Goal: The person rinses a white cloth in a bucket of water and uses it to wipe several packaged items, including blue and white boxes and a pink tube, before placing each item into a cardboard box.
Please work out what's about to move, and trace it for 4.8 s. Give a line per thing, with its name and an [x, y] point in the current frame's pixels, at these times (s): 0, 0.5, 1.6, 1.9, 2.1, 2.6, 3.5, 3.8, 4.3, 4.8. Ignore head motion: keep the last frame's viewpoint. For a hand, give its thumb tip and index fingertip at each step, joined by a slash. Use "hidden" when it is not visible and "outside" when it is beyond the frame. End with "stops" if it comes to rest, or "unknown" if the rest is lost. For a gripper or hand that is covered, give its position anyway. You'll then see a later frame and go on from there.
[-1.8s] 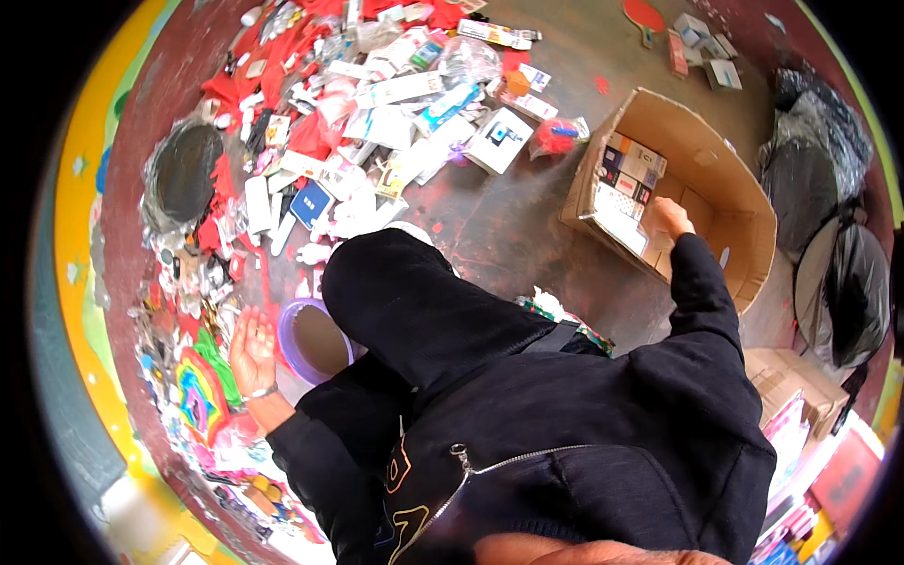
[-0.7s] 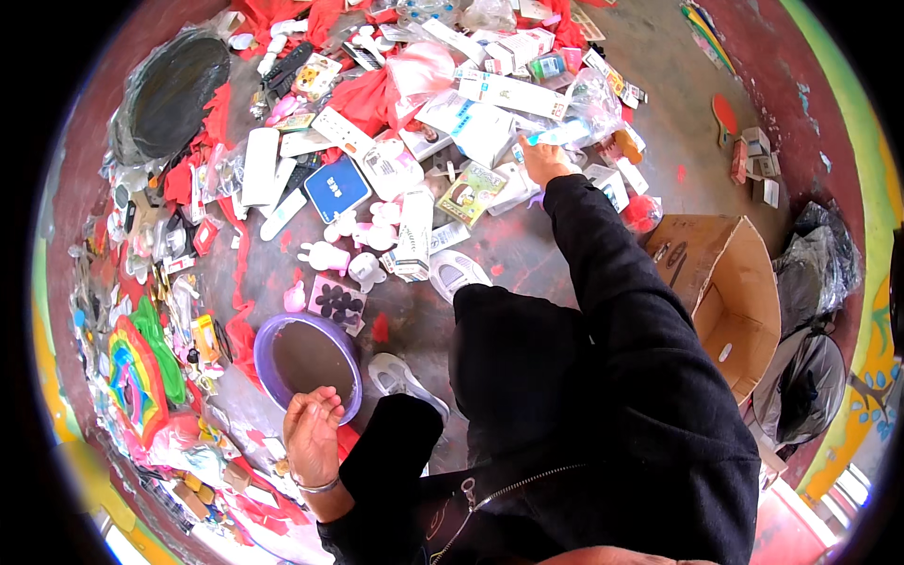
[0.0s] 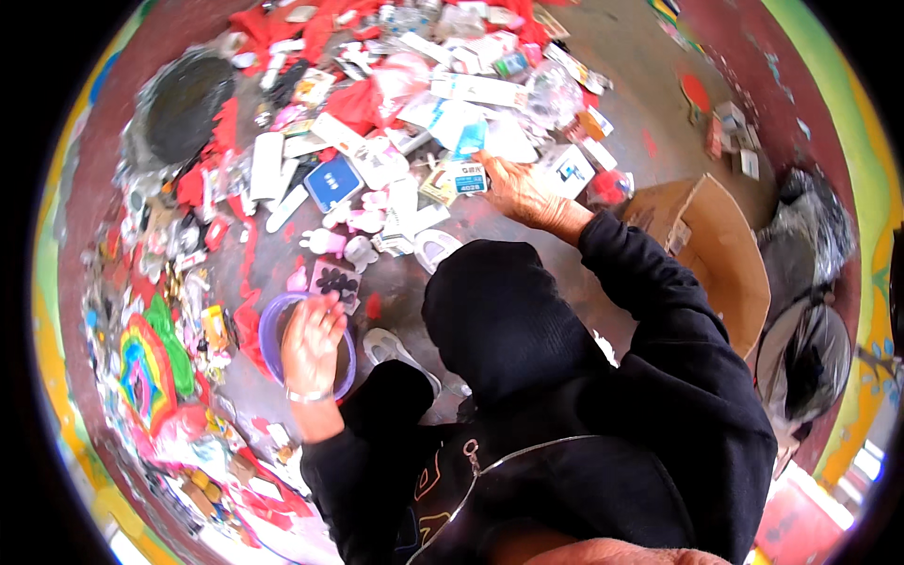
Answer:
blue and white carton: [470, 155] [234, 327] [301, 363] [255, 383] [270, 357] [225, 365] [244, 317] [274, 329] [275, 350] [292, 337]
white cloth: [514, 147] hidden [235, 260] [304, 190] [234, 245] [304, 419] [341, 257] [330, 268] [318, 241] [301, 252]
left hand: [299, 307]/[316, 296] [213, 339]/[241, 270] [299, 395]/[313, 313] [243, 403]/[272, 331] [244, 370]/[280, 302] [217, 376]/[220, 333] [188, 406]/[173, 361] [322, 378]/[286, 329] [315, 397]/[294, 337] [253, 337]/[286, 307]
right hand: [482, 186]/[479, 155] [331, 345]/[274, 367] [211, 252]/[210, 243] [265, 167]/[267, 159] [208, 211]/[210, 201] [256, 404]/[257, 397] [251, 250]/[273, 238] [239, 257]/[267, 238] [254, 209]/[261, 193] [217, 304]/[214, 298]

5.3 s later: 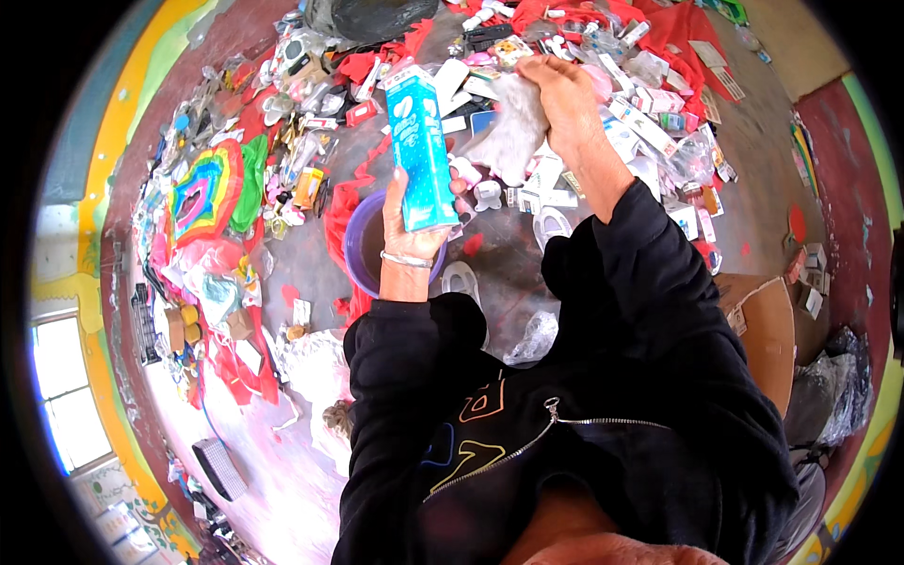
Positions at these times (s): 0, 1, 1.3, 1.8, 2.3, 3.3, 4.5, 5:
blue and white carton: [420, 150] [402, 151] [380, 143] [424, 123] [434, 148] [433, 189] [419, 187] [425, 184]
white cloth: [508, 127] [442, 184] [471, 163] [474, 140] [482, 131] [476, 163] [525, 211] [499, 161]
left hand: [377, 168]/[441, 150] [385, 162]/[421, 149] [373, 160]/[396, 137] [445, 183]/[399, 119] [457, 166]/[428, 142] [382, 171]/[415, 140] [353, 168]/[392, 128] [384, 148]/[432, 140]
right hand: [522, 63]/[515, 67] [434, 174]/[431, 163] [463, 132]/[467, 126] [447, 166]/[467, 127] [473, 76]/[474, 74] [462, 133]/[472, 130] [443, 195]/[452, 189] [462, 98]/[476, 108]

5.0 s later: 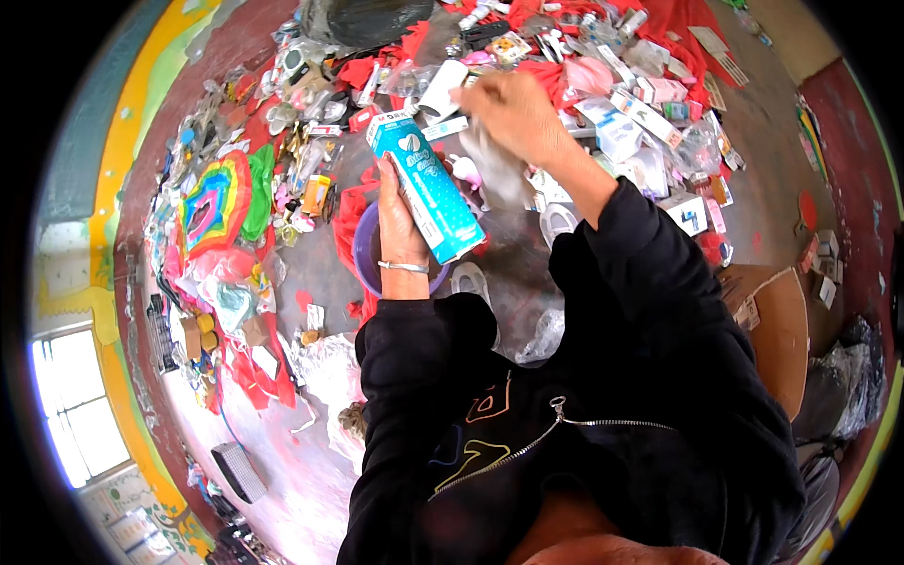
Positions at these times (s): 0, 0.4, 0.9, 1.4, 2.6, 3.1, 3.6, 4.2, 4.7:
blue and white carton: [425, 188] [400, 162] [792, 184] [764, 376] [742, 350] stops
white cloth: [494, 162] [481, 165] [753, 243] [748, 389] [733, 389] [718, 296] [726, 254] hidden hidden
large open cardboard box: [767, 328] [767, 328] [767, 328] [767, 328] [785, 368] [765, 351] [769, 319] [761, 311] [761, 311]
left hand: [380, 157]/[428, 145] [367, 156]/[377, 136] [603, 23]/[622, 26] [427, 186]/[444, 174] [438, 185]/[453, 183] [473, 189]/[483, 186] [500, 173]/[510, 177] [475, 193]/[481, 198] [481, 202]/[487, 207]
right hand: [453, 102]/[469, 110] [425, 110]/[439, 121] [780, 226]/[762, 179] [769, 378]/[764, 373] [706, 366]/[717, 364] [728, 280]/[730, 279] [727, 222]/[734, 232] [700, 187]/[704, 187] [697, 186]/[697, 187]

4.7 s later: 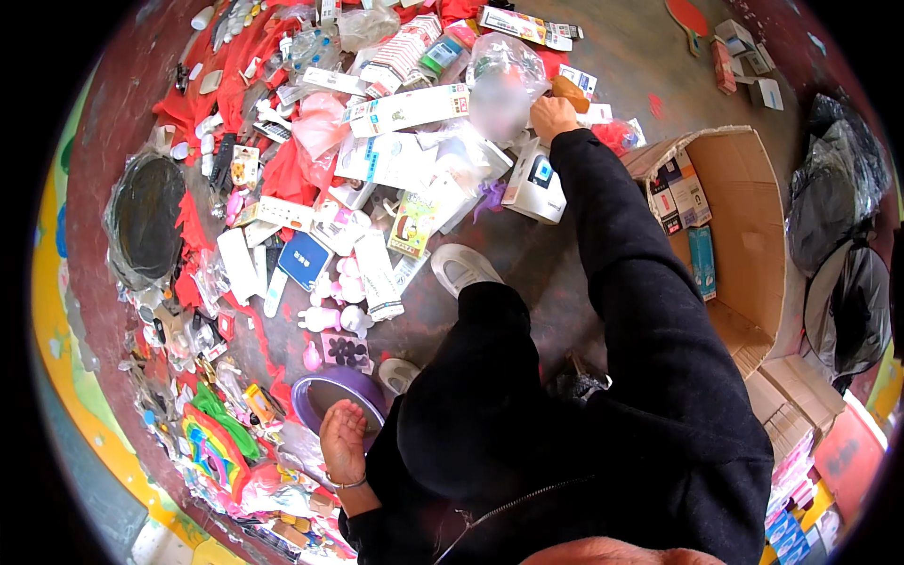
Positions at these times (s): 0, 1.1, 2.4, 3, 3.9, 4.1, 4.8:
pink and white carton: [588, 114] [298, 508] [261, 494] [286, 544] [275, 470] [243, 459] [291, 488]
white cloth: hidden [307, 403] [313, 426] [248, 467] [234, 430] [312, 498] [217, 300]
left hand: [334, 409]/[343, 402] [263, 462]/[286, 409] [272, 460]/[242, 425] [306, 531]/[281, 467] [263, 438]/[276, 409] [252, 433]/[259, 409] [334, 469]/[281, 420]
right hand: [539, 116]/[541, 115] [228, 414]/[229, 379] [238, 441]/[231, 383] [148, 452]/[136, 419] [220, 434]/[219, 420] [300, 497]/[298, 490] [199, 306]/[187, 282]

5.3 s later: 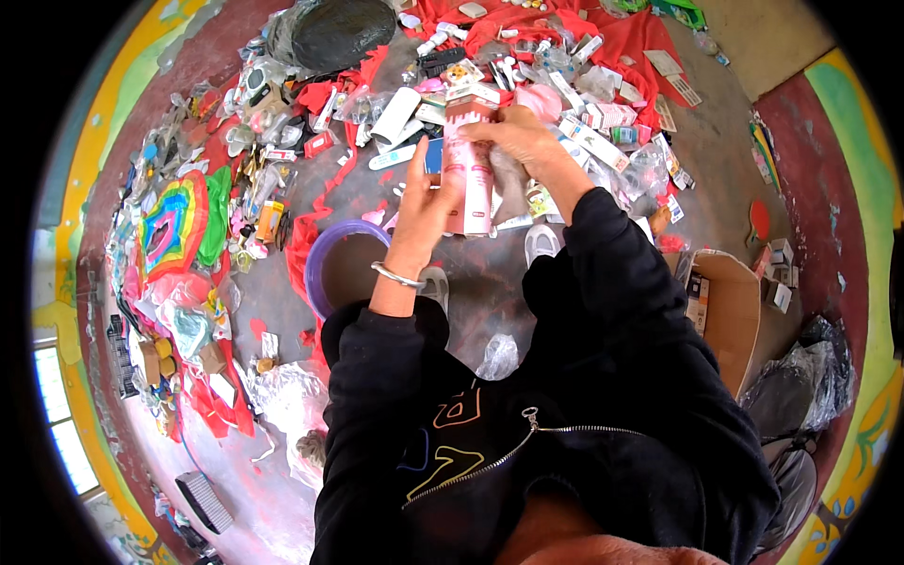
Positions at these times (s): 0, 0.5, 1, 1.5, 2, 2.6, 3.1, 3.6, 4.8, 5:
pink and white carton: [469, 160] [466, 155] [411, 154] [434, 139] [496, 167] [486, 162] [476, 157] [408, 136] [458, 139] [481, 168]
white cloth: [508, 177] [509, 109] [417, 170] [489, 132] [566, 106] [545, 158] [536, 154] [461, 237] [437, 142] [484, 83]
left hand: [462, 178]/[437, 144] [427, 161]/[461, 158] [389, 161]/[413, 149] [428, 151]/[432, 138] [482, 195]/[479, 157] [462, 173]/[465, 151] [429, 169]/[479, 162] [394, 151]/[413, 141] [445, 166]/[451, 143] [462, 188]/[464, 155]
right hand: [464, 130]/[477, 133] [498, 75]/[505, 78] [417, 209]/[407, 196] [487, 98]/[485, 82] [578, 65]/[574, 62] [508, 97]/[513, 99] [523, 77]/[526, 87] [426, 192]/[430, 188] [448, 142]/[440, 134] [499, 84]/[490, 80]

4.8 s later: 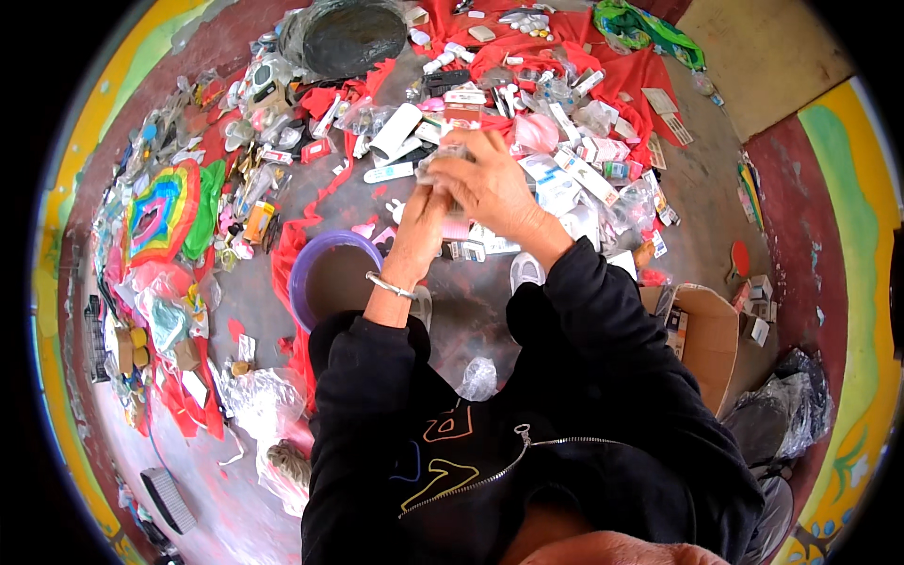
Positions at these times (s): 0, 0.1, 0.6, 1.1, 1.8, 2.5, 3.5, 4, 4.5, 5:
pink and white carton: [460, 162] [480, 193] [477, 197] [476, 186] [449, 176] [421, 181] [428, 162] [411, 144] [471, 168] [441, 170]
white cloth: [441, 164] [491, 110] [512, 134] [524, 123] [452, 137] [445, 167] [541, 124] [504, 150] [486, 219] [528, 165]
left hand: [446, 188]/[453, 166] [461, 211]/[464, 178] [454, 196]/[461, 183] [437, 189]/[487, 190] [415, 172]/[454, 169] [395, 169]/[419, 160] [393, 176]/[421, 171] [400, 173]/[416, 163] [370, 157]/[392, 146] [369, 161]/[387, 151]
right hand: [452, 164]/[445, 156] [505, 112]/[496, 108] [493, 135]/[507, 126] [516, 113]/[510, 99] [451, 160]/[448, 140] [454, 196]/[435, 172] [562, 107]/[548, 95] [527, 110]/[493, 119] [500, 152]/[462, 165] [530, 124]/[515, 131]

